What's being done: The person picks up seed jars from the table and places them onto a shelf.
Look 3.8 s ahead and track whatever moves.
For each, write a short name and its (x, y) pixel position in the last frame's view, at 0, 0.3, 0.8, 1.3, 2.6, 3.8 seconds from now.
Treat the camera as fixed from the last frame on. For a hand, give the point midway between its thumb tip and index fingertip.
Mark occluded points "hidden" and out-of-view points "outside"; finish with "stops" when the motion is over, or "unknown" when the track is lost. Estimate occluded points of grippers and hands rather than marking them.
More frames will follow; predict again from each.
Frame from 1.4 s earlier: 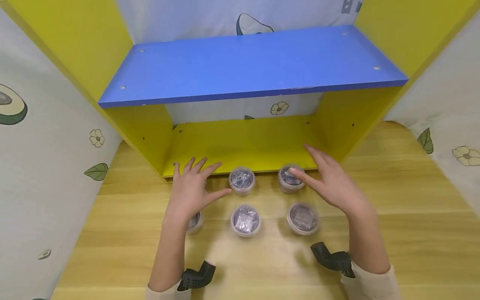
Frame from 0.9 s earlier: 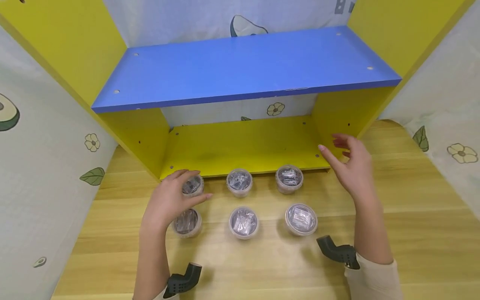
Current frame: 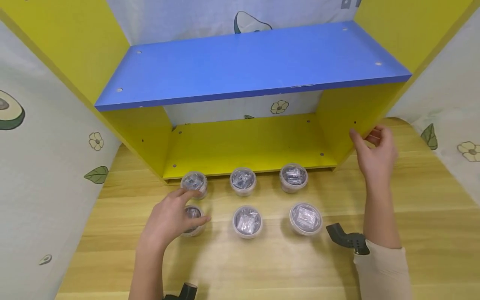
red seed jar with clear lid: (193, 221) (193, 221) (193, 219) (193, 220) (203, 211) hidden
left hand: (212, 207) (210, 211) (209, 220) (207, 220) (218, 211) unknown

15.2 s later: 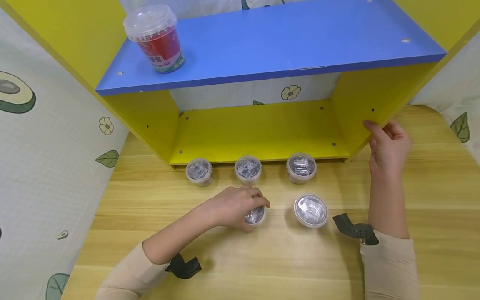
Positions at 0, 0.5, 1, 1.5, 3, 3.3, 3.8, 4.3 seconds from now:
pink seed jar with clear lid: (253, 212) (254, 213) (253, 213) (253, 214) (256, 205) (255, 200) (256, 191) (253, 180)
left hand: (269, 219) (270, 219) (270, 220) (270, 219) (273, 210) (273, 206) (274, 197) (272, 188)

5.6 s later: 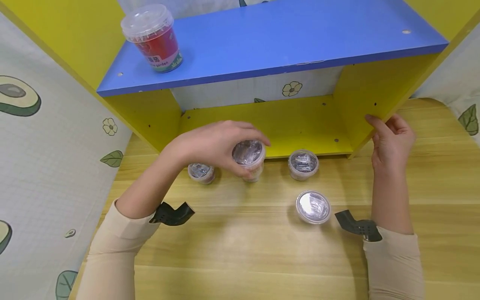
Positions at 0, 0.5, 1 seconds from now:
pink seed jar with clear lid: (249, 155) (249, 146) (250, 139)
left hand: (270, 163) (269, 153) (272, 147)

